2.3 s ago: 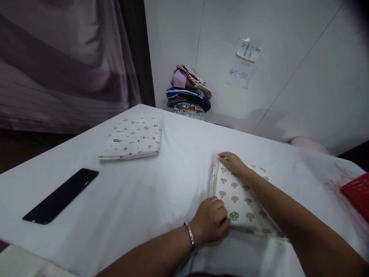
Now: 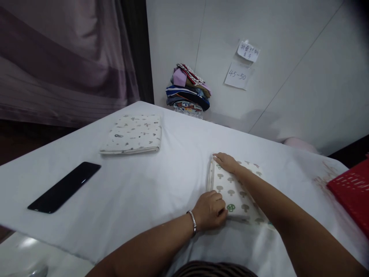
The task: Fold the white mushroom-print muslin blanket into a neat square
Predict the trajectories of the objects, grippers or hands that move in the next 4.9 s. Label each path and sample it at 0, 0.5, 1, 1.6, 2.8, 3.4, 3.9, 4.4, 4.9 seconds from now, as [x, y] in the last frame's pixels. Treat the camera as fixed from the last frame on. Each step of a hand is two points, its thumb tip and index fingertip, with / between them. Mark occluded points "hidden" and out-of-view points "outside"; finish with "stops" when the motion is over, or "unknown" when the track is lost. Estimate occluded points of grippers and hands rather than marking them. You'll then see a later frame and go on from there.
right hand: [215, 158]/[212, 155] [215, 158]/[215, 152] [214, 168]/[215, 159] [220, 168]/[224, 159] [207, 174]/[209, 162] [223, 169]/[223, 159] unknown

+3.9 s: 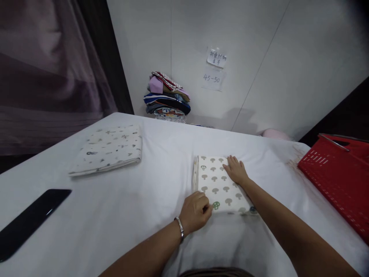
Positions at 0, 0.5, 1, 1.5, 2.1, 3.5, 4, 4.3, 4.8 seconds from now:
left hand: [209, 205]/[205, 211] [210, 206]/[206, 211] [210, 206]/[207, 211] [210, 206]/[207, 211] [211, 207]/[207, 212] [194, 189]/[198, 187] [196, 188]/[198, 188] [196, 188]/[199, 188] [197, 191]/[202, 191]

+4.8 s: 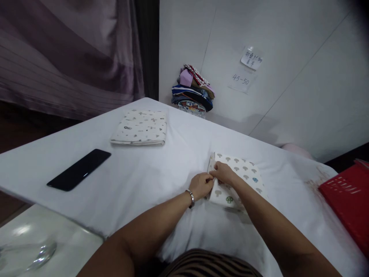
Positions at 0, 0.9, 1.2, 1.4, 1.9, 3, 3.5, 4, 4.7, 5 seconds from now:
left hand: [211, 181]/[215, 183] [209, 178]/[211, 181] [211, 175]/[210, 182] [213, 179]/[210, 181] [210, 181]/[208, 181] [211, 178]/[208, 175] [213, 178]/[210, 174] [223, 202]/[228, 194] [215, 205]/[224, 190] [235, 190]/[234, 179]
right hand: [211, 173]/[214, 170] [213, 172]/[213, 169] [211, 170]/[212, 171] [215, 173]/[210, 172] [214, 163]/[211, 156] [229, 194]/[227, 180] [273, 212]/[270, 198] [268, 215]/[270, 201] [270, 219]/[269, 202] [254, 193]/[255, 178]

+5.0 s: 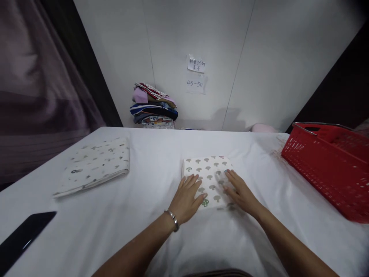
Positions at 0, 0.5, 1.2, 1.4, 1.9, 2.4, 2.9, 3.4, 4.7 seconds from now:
left hand: [205, 194]/[204, 182] [202, 168]/[193, 159] [196, 165]/[193, 157] [195, 168]/[195, 153] [189, 163]/[188, 157] [186, 192]/[194, 186] [193, 212]/[195, 194] [191, 205]/[194, 197] [192, 207]/[194, 199]
right hand: [226, 187]/[224, 172] [217, 168]/[218, 159] [220, 157]/[220, 156] [222, 158]/[223, 145] [236, 160]/[234, 137] [241, 188]/[234, 178] [245, 203]/[238, 190] [238, 201]/[234, 191] [230, 205]/[224, 196]

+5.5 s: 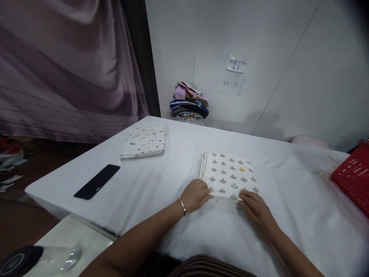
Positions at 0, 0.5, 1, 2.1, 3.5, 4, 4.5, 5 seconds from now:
left hand: [211, 195]/[209, 195] [208, 167]/[205, 170] [204, 169]/[203, 171] [207, 169]/[206, 171] [202, 181]/[202, 183] [202, 176]/[204, 173] [207, 160]/[206, 159] [204, 158]/[203, 157]
right hand: [244, 204]/[239, 196] [226, 204]/[220, 189] [227, 205]/[220, 192] [208, 166]/[209, 169] [208, 169]/[208, 172] [207, 177]/[205, 179] [208, 177]/[207, 180] [214, 158]/[214, 154]

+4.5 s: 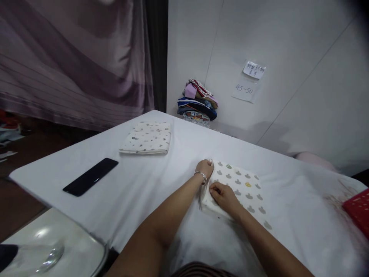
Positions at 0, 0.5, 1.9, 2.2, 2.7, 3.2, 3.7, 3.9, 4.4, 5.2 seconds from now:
left hand: [212, 168]/[212, 166] [209, 165]/[208, 163] [209, 170]/[209, 173] [209, 177]/[207, 179] [211, 185]/[206, 188] [210, 187]/[204, 192] [214, 193]/[211, 196] [212, 192]/[210, 197] [212, 180]/[207, 181] [211, 182]/[210, 183]
right hand: [213, 189]/[211, 192] [221, 167]/[220, 162] [217, 170]/[215, 162] [217, 170]/[215, 162] [218, 177]/[215, 168] [215, 181]/[212, 175] [210, 179]/[212, 185] [209, 183]/[212, 184] [213, 185]/[216, 185] [213, 185]/[215, 186]

